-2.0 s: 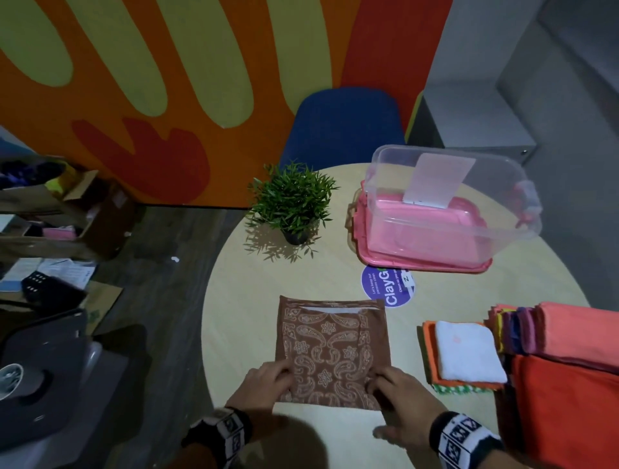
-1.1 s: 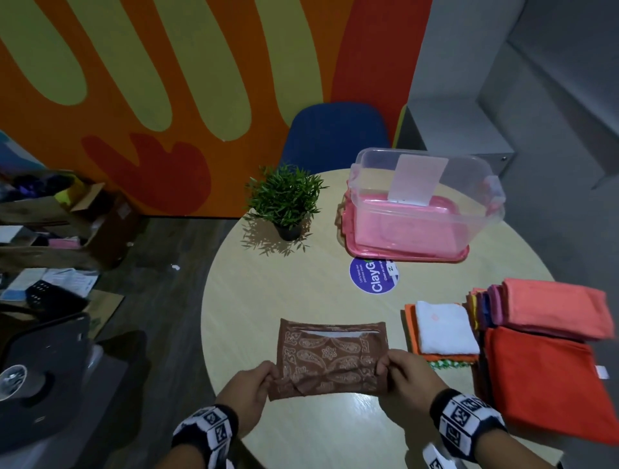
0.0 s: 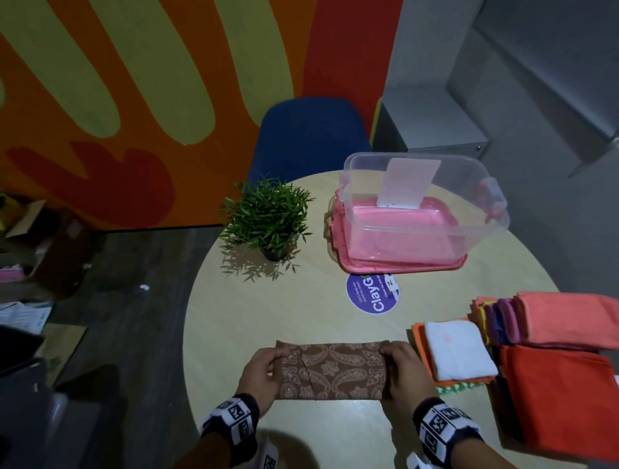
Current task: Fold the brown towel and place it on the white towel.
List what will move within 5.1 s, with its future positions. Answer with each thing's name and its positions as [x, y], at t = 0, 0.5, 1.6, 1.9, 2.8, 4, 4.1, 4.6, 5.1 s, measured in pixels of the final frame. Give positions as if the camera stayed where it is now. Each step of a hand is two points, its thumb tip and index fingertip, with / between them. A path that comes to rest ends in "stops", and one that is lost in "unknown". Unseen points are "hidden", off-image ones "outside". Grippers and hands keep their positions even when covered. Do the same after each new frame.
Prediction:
brown paisley towel: [332, 370] [335, 367] [339, 359] [338, 362] [359, 421] [353, 413] [351, 406] [347, 400] [344, 402]
left hand: [276, 372]/[292, 351] [272, 370]/[291, 345] [306, 372]/[293, 333] [309, 377]/[294, 334] [316, 390]/[317, 388] [337, 407]/[334, 401] [337, 414]/[331, 394] [321, 389]/[322, 403] [327, 387]/[325, 369]
right hand: [386, 370]/[376, 349] [387, 368]/[378, 343] [357, 388]/[365, 343] [356, 389]/[364, 345] [375, 404]/[363, 371] [367, 418]/[360, 397] [366, 404]/[363, 383] [367, 391]/[369, 385] [362, 397]/[360, 364]

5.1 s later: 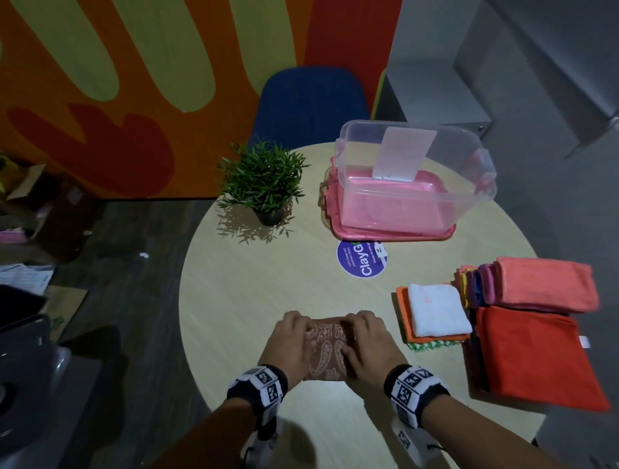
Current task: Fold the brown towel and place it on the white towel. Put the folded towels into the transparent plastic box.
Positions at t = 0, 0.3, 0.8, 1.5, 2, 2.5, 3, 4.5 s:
brown paisley towel: [327, 349] [328, 350] [324, 341] [329, 326] [413, 292] [438, 310] stops
transparent plastic box: [409, 178] [409, 178] [409, 178] [409, 178] [409, 178] [409, 178] [409, 178] [322, 248]
left hand: [312, 337]/[312, 322] [311, 362]/[314, 325] [313, 357]/[311, 306] [324, 308]/[330, 300] [392, 300]/[387, 278] [419, 318]/[421, 297] [373, 234]/[372, 231] [246, 268]/[230, 260]
right hand: [344, 347]/[344, 319] [342, 365]/[337, 327] [338, 364]/[333, 309] [340, 322]/[347, 312] [434, 299]/[448, 283] [463, 319]/[462, 301] [474, 244]/[473, 245] [417, 255]/[426, 231]

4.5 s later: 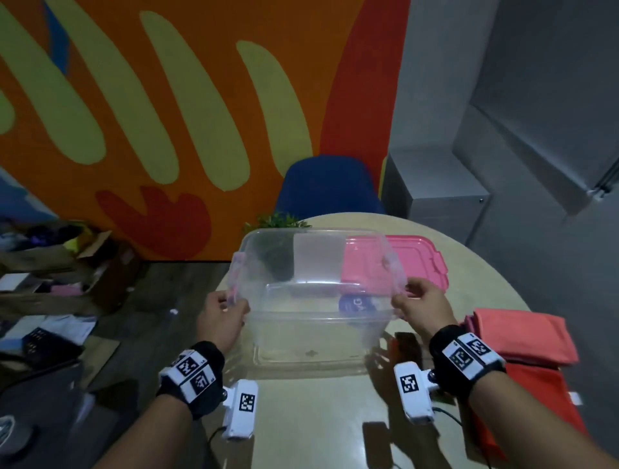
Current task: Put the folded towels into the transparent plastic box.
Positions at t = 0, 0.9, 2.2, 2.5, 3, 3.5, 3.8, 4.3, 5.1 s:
transparent plastic box: [315, 295] [294, 343] [285, 338] stops
towel stack with coral pink top: [522, 336] [522, 336] [522, 336] [522, 336] [522, 336] [522, 336] [522, 336] [522, 336] [516, 347]
towel stack with red top: [537, 396] [537, 396] [537, 396] [524, 411] [525, 416] [534, 415] [531, 415] [524, 419] [517, 402]
left hand: [247, 301]/[237, 297] [208, 333]/[218, 321] [501, 389]/[480, 395] [516, 404]/[491, 393] [512, 422]/[504, 415] [532, 416]/[515, 410] [528, 414]/[504, 404] [523, 411]/[492, 401] [497, 341]/[457, 329]
right hand: [391, 301]/[401, 282] [378, 362]/[374, 337] [542, 377]/[551, 370] [539, 397]/[556, 397] [540, 405]/[529, 406] [550, 408]/[542, 404] [548, 406]/[538, 403] [538, 403]/[537, 397] [549, 356]/[564, 355]

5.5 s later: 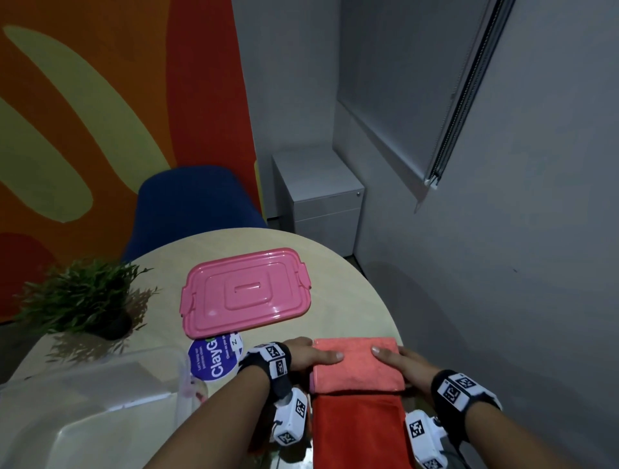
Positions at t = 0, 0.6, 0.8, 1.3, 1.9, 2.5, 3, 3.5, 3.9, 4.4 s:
transparent plastic box: [97, 416] [97, 416] [97, 416] [97, 416] [97, 416] [97, 416] [79, 444] [88, 440] [75, 458] [65, 457]
towel stack with coral pink top: [357, 366] [360, 347] [360, 333] [333, 303] [67, 411] [84, 459] [96, 468] outside [131, 448] [138, 441]
left hand: [347, 355]/[319, 351] [353, 334]/[342, 347] [348, 320]/[342, 332] [321, 289]/[313, 301] [42, 401]/[92, 382] [63, 468]/[109, 457] [94, 455]/[106, 440] [141, 466]/[168, 430] [152, 423]/[140, 451] [164, 412]/[170, 435]
right hand: [370, 350]/[371, 353] [364, 337]/[365, 336] [366, 322]/[366, 324] [347, 287]/[343, 289] [70, 381]/[119, 372] [72, 432]/[148, 387] [129, 397]/[160, 358] [172, 419]/[190, 385] [172, 417]/[191, 385] [158, 424]/[183, 397]

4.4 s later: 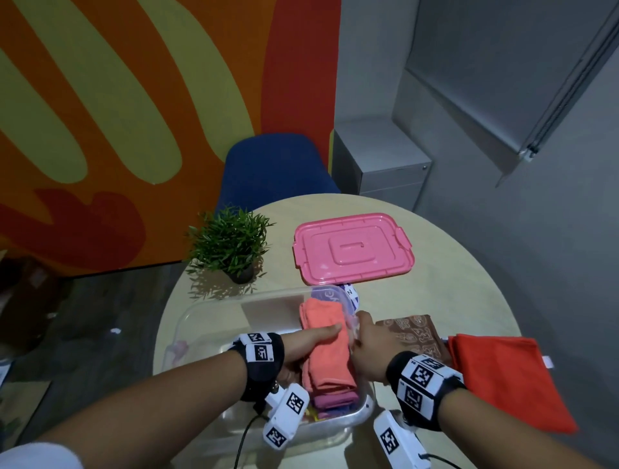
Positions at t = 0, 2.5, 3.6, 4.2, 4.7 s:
transparent plastic box: [263, 363] [260, 375] [271, 377] stops
towel stack with red top: [509, 380] [509, 380] [501, 381] [550, 333] [367, 255]
left hand: [343, 334]/[341, 354] [274, 332]/[253, 338] [513, 399]/[479, 384] [560, 348]/[515, 327] [337, 245]/[316, 227]
right hand: [345, 341]/[354, 324] [352, 335]/[356, 316] [522, 390]/[509, 381] [575, 346]/[541, 335] [397, 257]/[378, 251]

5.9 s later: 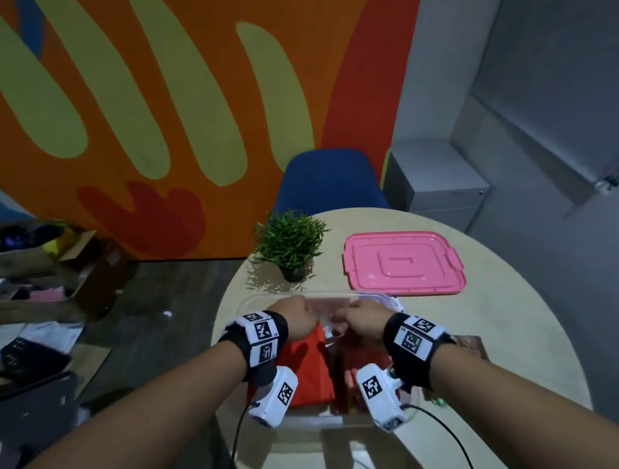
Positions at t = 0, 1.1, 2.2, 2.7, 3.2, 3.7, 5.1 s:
brown paisley towel: [470, 348] [454, 362] [329, 277] [289, 340] [289, 352] [295, 362] hidden
small towel stack with white top: hidden [459, 399] [327, 319] [286, 381] [285, 388] [285, 388] hidden
left hand: [315, 312]/[311, 320] [439, 354]/[427, 360] [323, 279]/[310, 274] [269, 341]/[268, 300] [271, 345]/[282, 326] [275, 360]/[292, 329] [354, 261]/[352, 259]
right hand: [329, 322]/[333, 327] [467, 368]/[474, 375] [343, 284]/[341, 295] [303, 343]/[309, 353] [309, 354]/[297, 326] [313, 362]/[303, 337] [465, 279]/[472, 261]

